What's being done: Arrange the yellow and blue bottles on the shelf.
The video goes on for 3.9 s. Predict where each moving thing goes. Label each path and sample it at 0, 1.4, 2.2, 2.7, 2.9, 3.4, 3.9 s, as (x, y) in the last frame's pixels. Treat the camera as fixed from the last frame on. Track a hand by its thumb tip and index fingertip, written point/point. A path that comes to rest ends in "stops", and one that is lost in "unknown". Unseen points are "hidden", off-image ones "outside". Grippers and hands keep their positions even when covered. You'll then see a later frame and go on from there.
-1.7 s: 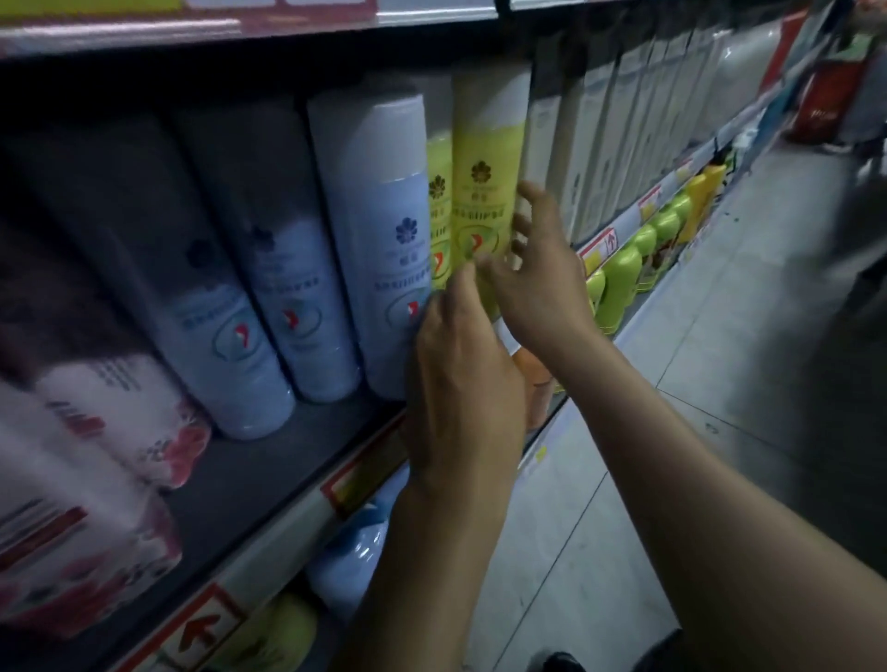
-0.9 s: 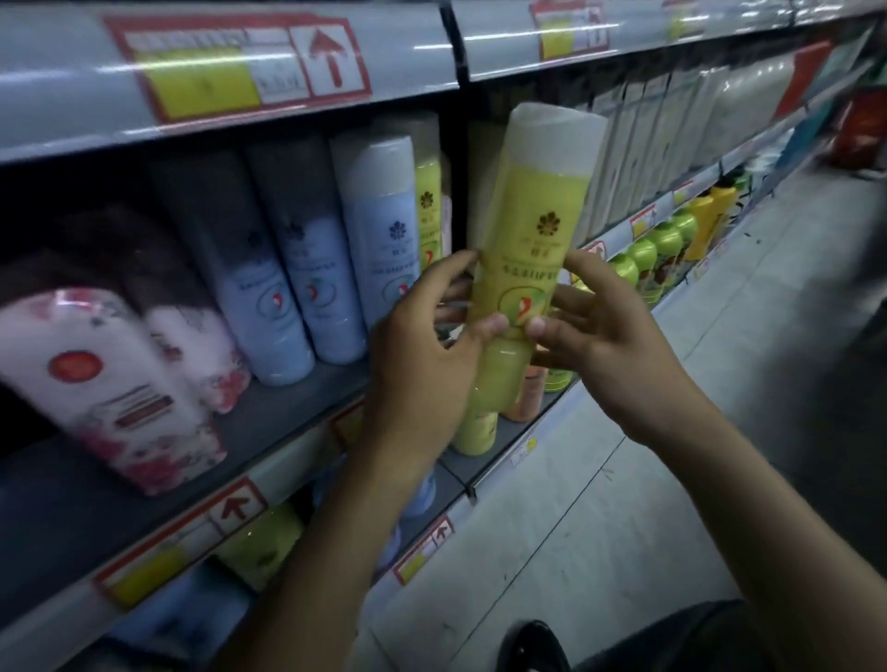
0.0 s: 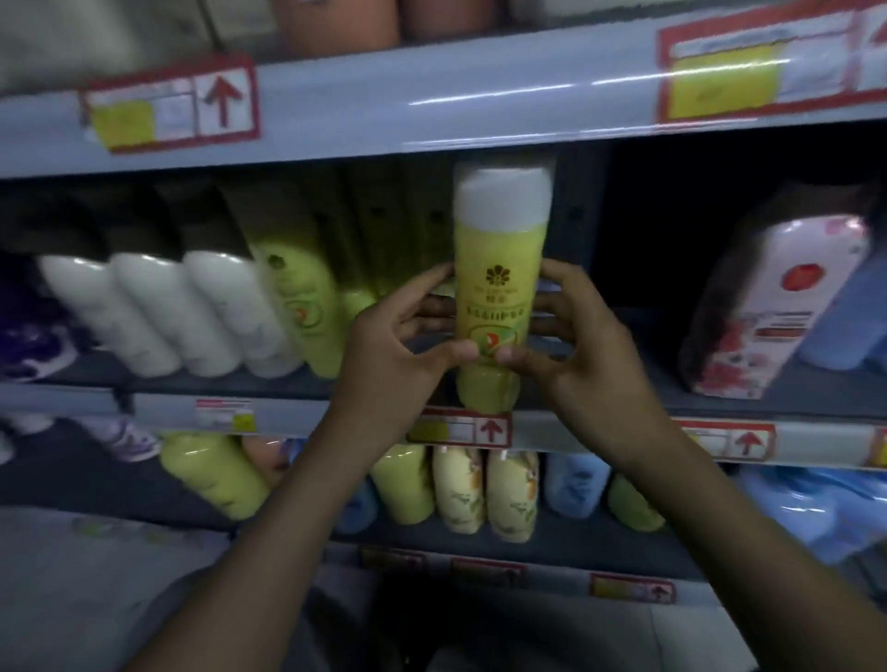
yellow bottle with white cap: (496, 284) (359, 284) stops
yellow bottle with white cap: hidden hidden outside outside outside outside (862, 291)
left hand: (474, 346)/(457, 262) (612, 288)/(601, 274) outside outside outside outside (778, 338)/(781, 260)
right hand: (489, 346)/(515, 267) (664, 340)/(642, 294) outside outside outside outside (817, 375)/(849, 290)

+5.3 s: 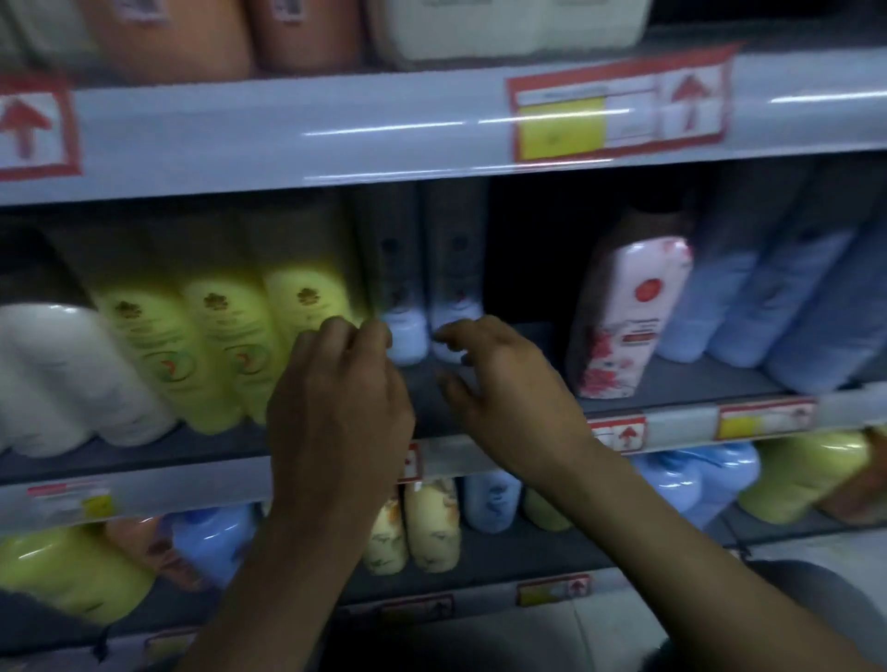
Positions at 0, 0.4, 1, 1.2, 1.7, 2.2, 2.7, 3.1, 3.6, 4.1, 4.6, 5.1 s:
blue bottle with white cap: (845, 298) (845, 298) outside outside (882, 303) (558, 299) (414, 296) (387, 294) (386, 302) stops
blue bottle with white cap: (783, 274) (783, 274) (783, 274) (783, 274) (783, 274) (783, 274) (783, 274) (783, 274) (783, 274) (783, 274) (807, 254) (798, 275)
left hand: (372, 355)/(378, 350) (685, 365)/(695, 357) (867, 311)/(843, 276) (860, 319)/(851, 277) (829, 353)/(817, 288) (518, 351)/(502, 289) (394, 342)/(372, 293) (373, 345)/(357, 297) (583, 336)/(603, 309) (761, 314)/(769, 272) (772, 314)/(767, 266) (771, 324)/(759, 296)
right hand: (439, 373)/(431, 331) (751, 358)/(737, 347) outside outside outside (573, 361)/(592, 290) (425, 340)/(436, 286) (398, 341)/(415, 288) (638, 346)/(618, 330) (794, 298)/(829, 262) (798, 304)/(823, 268) (788, 333)/(817, 276)

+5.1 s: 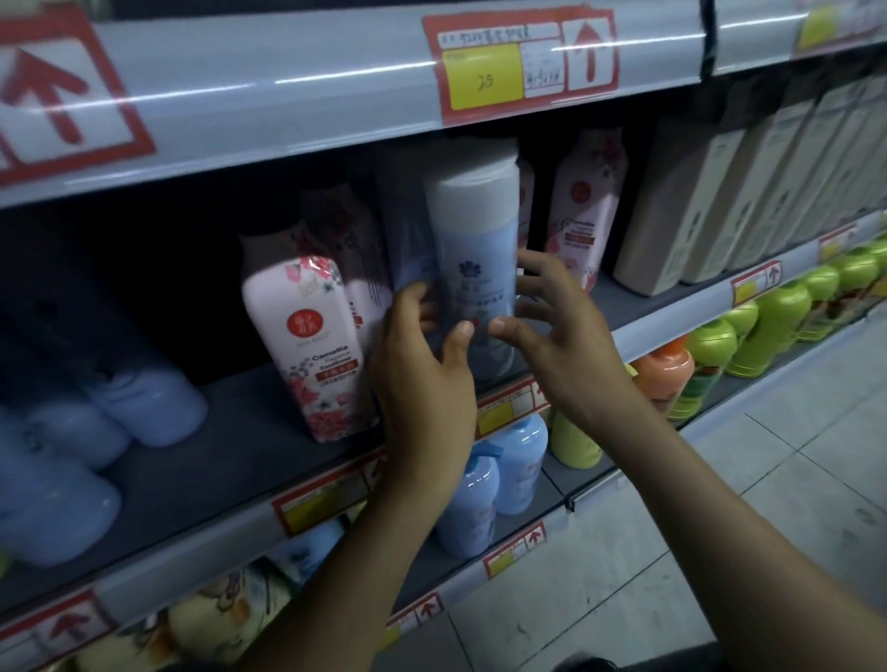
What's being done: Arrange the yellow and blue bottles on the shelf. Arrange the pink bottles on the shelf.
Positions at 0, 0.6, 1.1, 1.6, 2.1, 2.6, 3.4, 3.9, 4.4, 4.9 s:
blue bottle with white cap: (478, 263) (386, 317) (64, 384) (26, 372) (27, 399) stops
blue bottle with white cap: (409, 222) (409, 222) (409, 222) (409, 222) (409, 222) (409, 222) (498, 259) (268, 319) (191, 330) (158, 348)
pink floral bottle: (312, 337) (312, 337) (312, 337) (312, 337) (312, 337) (315, 333) (407, 279) (397, 279) stops
left hand: (467, 320)/(449, 294) (365, 414)/(329, 351) (65, 476)/(30, 429) (52, 463)/(7, 402) (228, 411)/(177, 349) (341, 384)/(271, 315) (416, 329)/(377, 295) (246, 367)/(215, 328) (179, 389)/(149, 356) (276, 350)/(268, 317)
right hand: (490, 322)/(498, 260) (403, 412)/(409, 315) (129, 469)/(112, 373) (105, 436)/(94, 359) (257, 385)/(243, 357) (423, 318)/(465, 251) (465, 338)/(493, 266) (252, 431)/(284, 329) (234, 428)/(238, 332) (335, 356)/(323, 313)

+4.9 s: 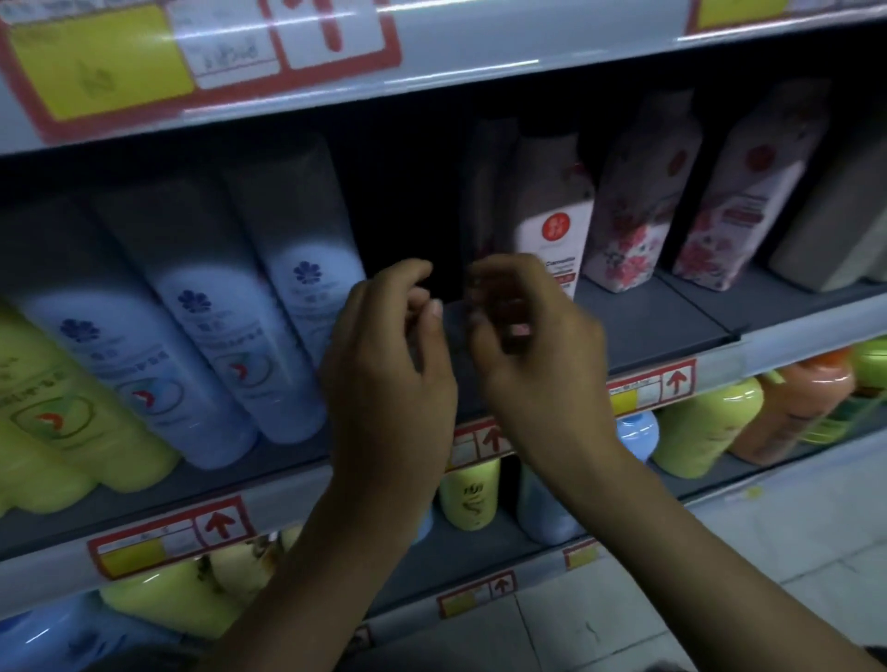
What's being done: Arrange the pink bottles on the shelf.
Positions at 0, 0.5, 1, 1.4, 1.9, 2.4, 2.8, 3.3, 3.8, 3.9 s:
pink floral bottle: (550, 229) (545, 240) (450, 255) (425, 260) (425, 264) (425, 266) (425, 263) (412, 260) stops
pink floral bottle: (485, 194) (485, 194) (485, 194) (485, 194) (492, 215) (494, 218) (509, 242) (490, 246) (497, 240) (497, 240)
left hand: (426, 299)/(421, 265) (527, 284)/(500, 230) (458, 327)/(422, 255) (449, 335)/(441, 265) (472, 385)/(453, 314) (481, 406)/(451, 324) (484, 401)/(444, 312) (498, 393)/(432, 302) (603, 346)/(599, 281) (599, 337)/(589, 272)
right hand: (477, 313)/(471, 267) (543, 307)/(565, 229) (463, 323)/(470, 251) (498, 278)/(504, 237) (495, 264)/(491, 226) (460, 282)/(501, 233) (481, 320)/(514, 260) (466, 321)/(495, 258) (604, 251)/(600, 223) (622, 237)/(620, 220)

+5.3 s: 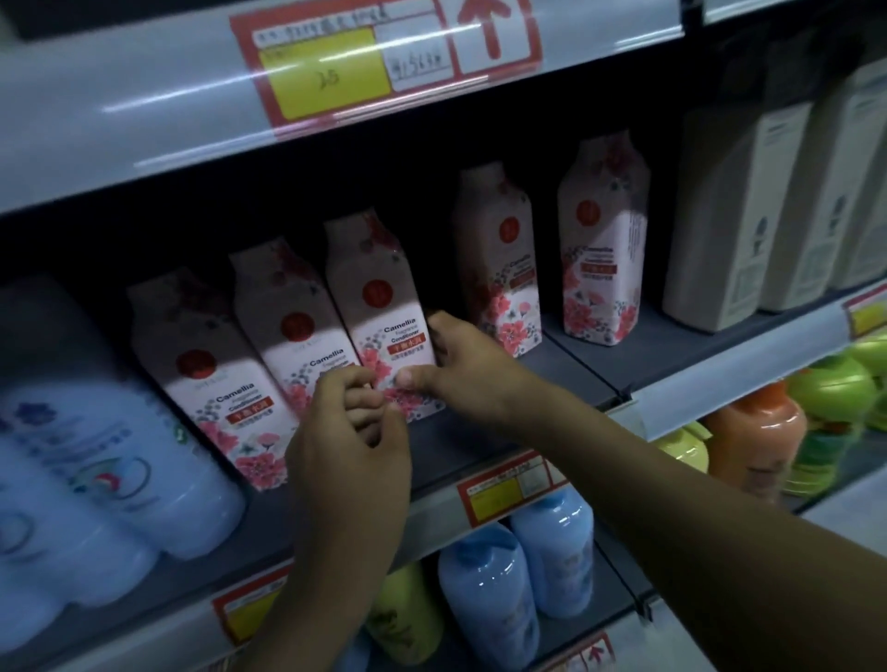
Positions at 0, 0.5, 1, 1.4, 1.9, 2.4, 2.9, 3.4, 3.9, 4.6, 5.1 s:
pink floral bottle: (498, 260) (498, 260) (499, 248) (558, 259) (267, 390) (236, 413) (226, 396) (243, 429) stops
pink floral bottle: (603, 238) (603, 238) (603, 238) (603, 238) (603, 238) (603, 238) (603, 238) (603, 238) (605, 233) (457, 291) (334, 375)
left hand: (392, 402)/(384, 376) (519, 343)/(484, 292) (504, 297)/(493, 305) (528, 319)/(488, 256) (234, 457)/(191, 385) (211, 491)/(163, 432) (197, 468)/(153, 420) (456, 351)/(462, 334) (575, 286)/(580, 248) (447, 358)/(421, 297) (324, 448)/(290, 410)
right hand: (392, 377)/(404, 346) (614, 260)/(600, 226) (526, 294)/(526, 266) (566, 325)/(572, 259) (295, 453)/(286, 377) (262, 486)/(250, 396) (257, 456)/(241, 378) (583, 317)/(602, 265) (614, 298)/(638, 231) (468, 365)/(481, 290) (357, 448)/(353, 369)

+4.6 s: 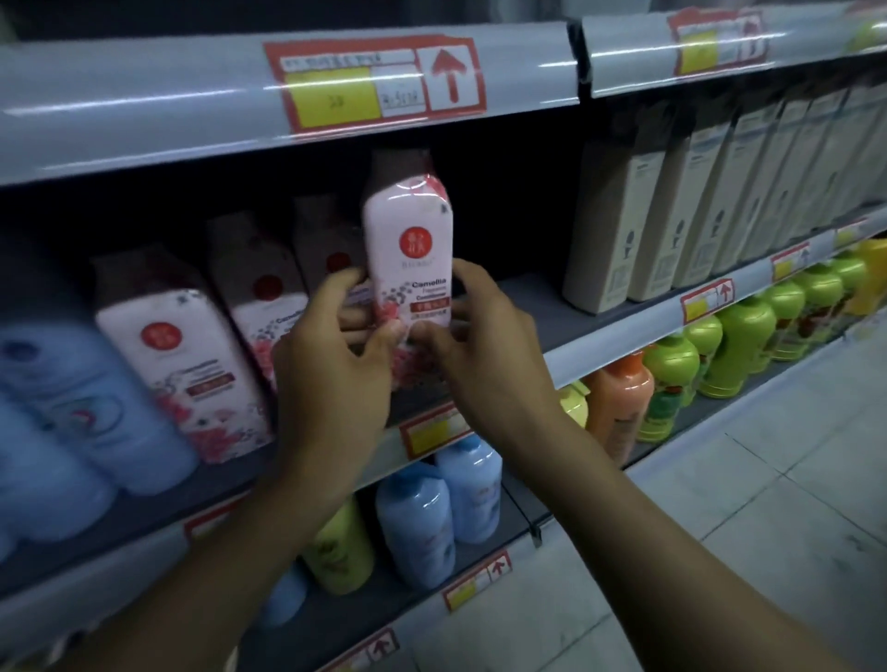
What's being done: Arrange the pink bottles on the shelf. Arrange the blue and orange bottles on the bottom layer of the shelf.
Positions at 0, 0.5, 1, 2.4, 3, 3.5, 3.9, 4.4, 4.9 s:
pink floral bottle: (180, 358) (180, 358) (180, 348) (228, 412) hidden hidden hidden hidden hidden
pink floral bottle: (410, 266) (300, 331) (297, 329) (306, 394) hidden hidden hidden hidden hidden
blue pump bottle: (417, 527) (417, 527) (417, 527) (414, 520) (422, 521) (447, 621) outside outside outside
left hand: (400, 320)/(381, 269) (292, 391)/(263, 358) (225, 413)/(170, 373) (409, 564)/(388, 513) (431, 568)/(399, 493) outside/(429, 572) outside outside (448, 624)/(437, 565)
right hand: (417, 325)/(428, 267) (320, 392)/(317, 326) (325, 396)/(307, 325) (485, 541)/(503, 483) (433, 564)/(438, 472) outside/(468, 599) outside outside (527, 669)/(521, 579)

